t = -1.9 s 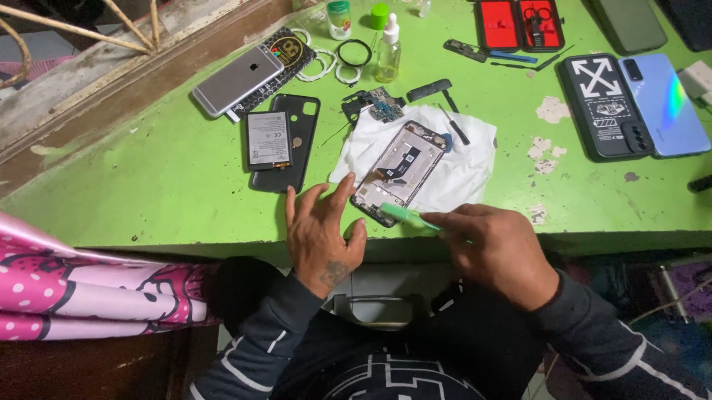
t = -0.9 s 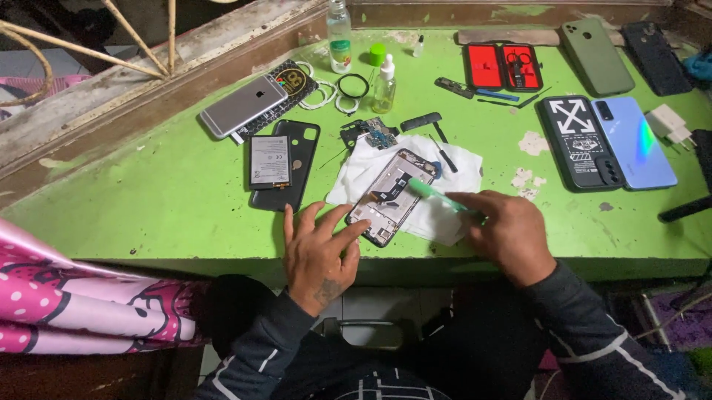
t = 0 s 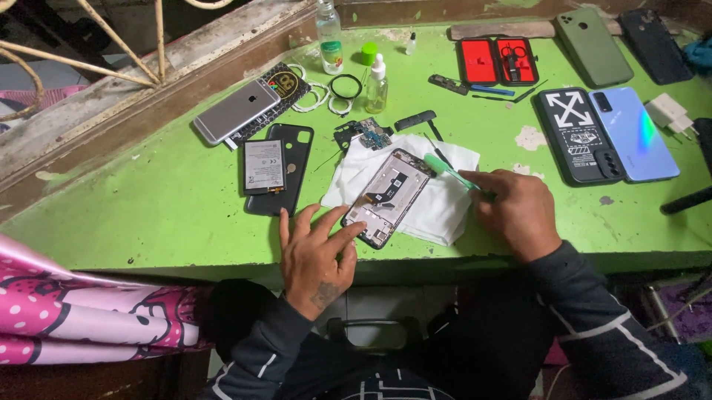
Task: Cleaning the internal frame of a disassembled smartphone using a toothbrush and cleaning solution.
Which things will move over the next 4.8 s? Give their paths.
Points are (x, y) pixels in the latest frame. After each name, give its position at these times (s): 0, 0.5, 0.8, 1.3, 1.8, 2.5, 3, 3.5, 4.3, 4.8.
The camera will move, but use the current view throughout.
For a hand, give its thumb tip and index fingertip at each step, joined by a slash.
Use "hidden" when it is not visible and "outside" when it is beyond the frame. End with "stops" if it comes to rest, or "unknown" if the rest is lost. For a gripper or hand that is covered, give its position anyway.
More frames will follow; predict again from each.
green toothbrush: (463, 181) (460, 186) (441, 208) (437, 209) (481, 135) (470, 121) (468, 119) stops
left hand: (347, 240)/(365, 225) (348, 240)/(366, 225) (348, 240)/(366, 225) (348, 241)/(366, 227) (347, 241)/(362, 222) (354, 247)/(352, 217) (358, 242)/(353, 216) (358, 242)/(353, 216) (365, 136)/(368, 122) (362, 120)/(377, 106)
right hand: (476, 191)/(463, 173) (470, 200)/(460, 180) (456, 219)/(442, 201) (455, 222)/(441, 204) (488, 157)/(487, 134) (471, 122)/(479, 103) (466, 128)/(461, 105) (473, 126)/(465, 108) (473, 124)/(467, 115) (472, 124)/(474, 112)

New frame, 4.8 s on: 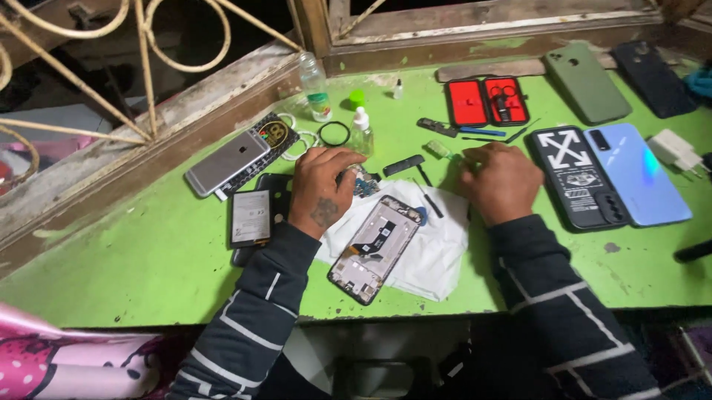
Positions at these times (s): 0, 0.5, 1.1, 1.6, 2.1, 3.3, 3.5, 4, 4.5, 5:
green toothbrush: (458, 159) (462, 166) (458, 164) (475, 149) (475, 144) (408, 171) (400, 171) (431, 149) (422, 158) (422, 157)
left hand: (349, 170)/(364, 156) (324, 155)/(337, 144) (344, 164)/(349, 155) (346, 162)/(351, 149) (326, 151)/(333, 138) (355, 193)/(356, 176) (361, 195)/(358, 175) (362, 200)/(362, 181) stops
right hand: (465, 167)/(466, 155) (477, 151)/(478, 148) (471, 175)/(476, 159) (483, 166)/(487, 149) (483, 152)/(487, 144) (415, 177)/(414, 167) (405, 183)/(401, 172) (431, 157)/(428, 147) (422, 165)/(419, 156) (422, 164)/(419, 155)

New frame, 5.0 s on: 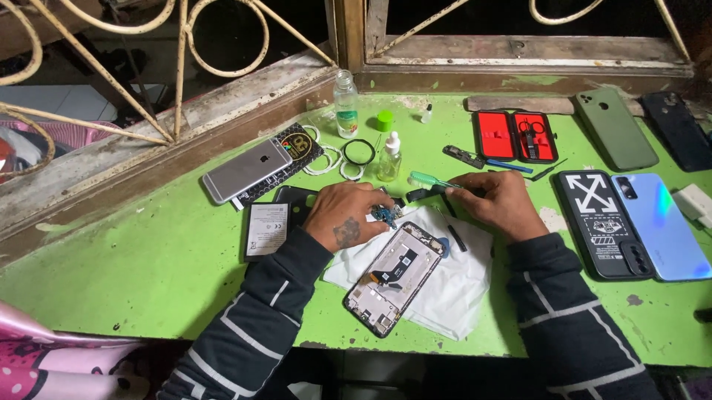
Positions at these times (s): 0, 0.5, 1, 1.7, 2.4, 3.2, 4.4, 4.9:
green toothbrush: (451, 187) (444, 191) (436, 197) (430, 206) (427, 211) (427, 207) (435, 207) (445, 191)
left hand: (385, 226)/(390, 205) (386, 219)/(390, 198) (387, 212)/(391, 193) (383, 216)/(387, 195) (387, 220)/(391, 200) (387, 218)/(391, 198) (389, 219)/(393, 198) (392, 209)/(396, 188)
right hand: (450, 194)/(448, 185) (443, 196)/(440, 188) (433, 203)/(430, 192) (432, 214)/(432, 206) (430, 218)/(427, 212) (436, 215)/(433, 205) (438, 216)/(433, 205) (446, 201)/(442, 190)

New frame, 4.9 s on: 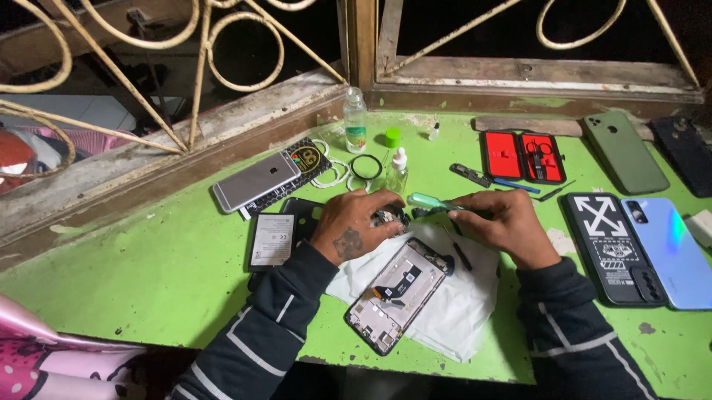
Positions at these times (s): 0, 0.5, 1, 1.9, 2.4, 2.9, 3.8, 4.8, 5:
green toothbrush: (452, 207) (443, 211) (437, 215) (434, 221) (434, 218) (439, 212) (439, 209) (434, 211) (433, 209)
left hand: (397, 223)/(402, 202) (394, 211)/(402, 207) (395, 204)/(403, 212) (392, 201)/(395, 211) (392, 202)/(396, 212) (391, 201)/(395, 210) (396, 205)/(399, 213) (384, 194)/(388, 198) (385, 198)/(385, 196)
right hand: (452, 217)/(448, 206) (442, 219)/(436, 208) (432, 220)/(427, 210) (432, 226)/(427, 215) (433, 226)/(428, 214) (436, 219)/(433, 208) (437, 215)/(432, 203) stops

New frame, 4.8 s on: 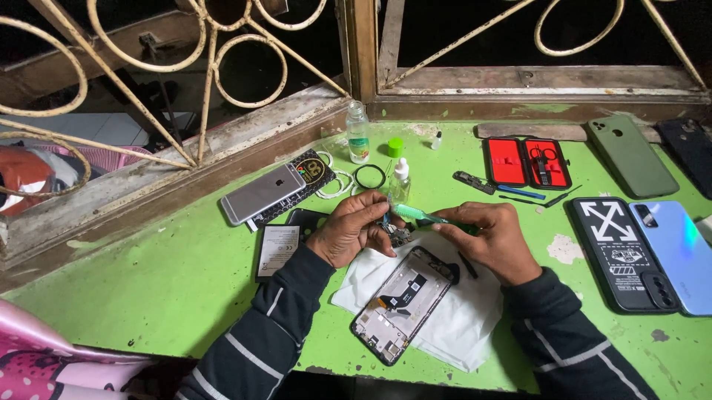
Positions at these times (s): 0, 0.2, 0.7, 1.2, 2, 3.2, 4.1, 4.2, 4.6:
green toothbrush: (436, 220) (435, 218) (435, 215) (434, 212) (429, 221) (435, 217) (443, 209) (444, 207) (451, 209)
small blue circuit board with thin cable: (386, 219) (386, 219) (390, 210) (393, 212) (389, 215) (394, 214) (387, 200) stops
left hand: (386, 204)/(390, 207) (388, 208)/(388, 205) (390, 207)/(389, 203) (391, 210)/(395, 187) (390, 220)/(388, 173) (393, 219)/(393, 169) (388, 203)/(389, 199) (387, 204)/(387, 200) (381, 198)/(380, 199)
right hand: (434, 222)/(429, 212) (434, 221)/(430, 211) (435, 219)/(432, 207) (438, 215)/(436, 207) (431, 223)/(429, 215) (438, 219)/(435, 212) (443, 214)/(444, 203) stops

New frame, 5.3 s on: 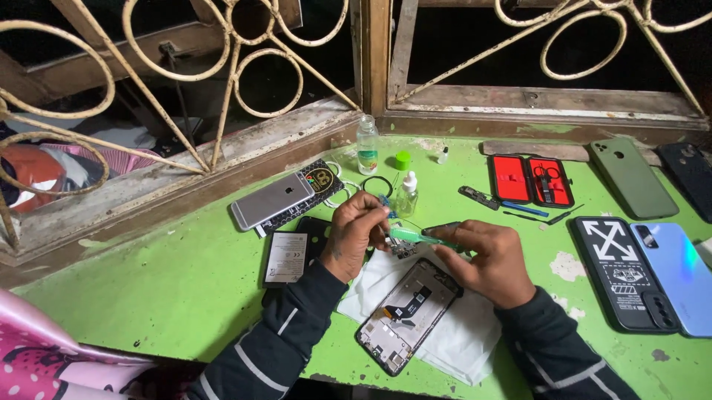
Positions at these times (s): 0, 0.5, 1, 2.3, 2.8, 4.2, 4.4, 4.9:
green toothbrush: (434, 241) (465, 230) (435, 230) (440, 224) (438, 228) (450, 241) (445, 244) (455, 245)
small blue circuit board with thin cable: (386, 203) (375, 200) (382, 207) (396, 209) (396, 210) (412, 195) (428, 165) (501, 131)
left hand: (388, 209)/(382, 213) (375, 202)/(370, 202) (389, 211)/(386, 209) (390, 210)/(397, 210) (390, 211)/(398, 211) (406, 200)/(405, 203) (418, 170)/(415, 175) (483, 146)/(484, 148)
right hand: (432, 242)/(429, 235) (461, 238)/(464, 226) (435, 234)/(435, 225) (442, 230)/(443, 220) (439, 231)/(440, 222) (450, 246)/(449, 235) (447, 251)/(445, 239) (454, 251)/(448, 245)

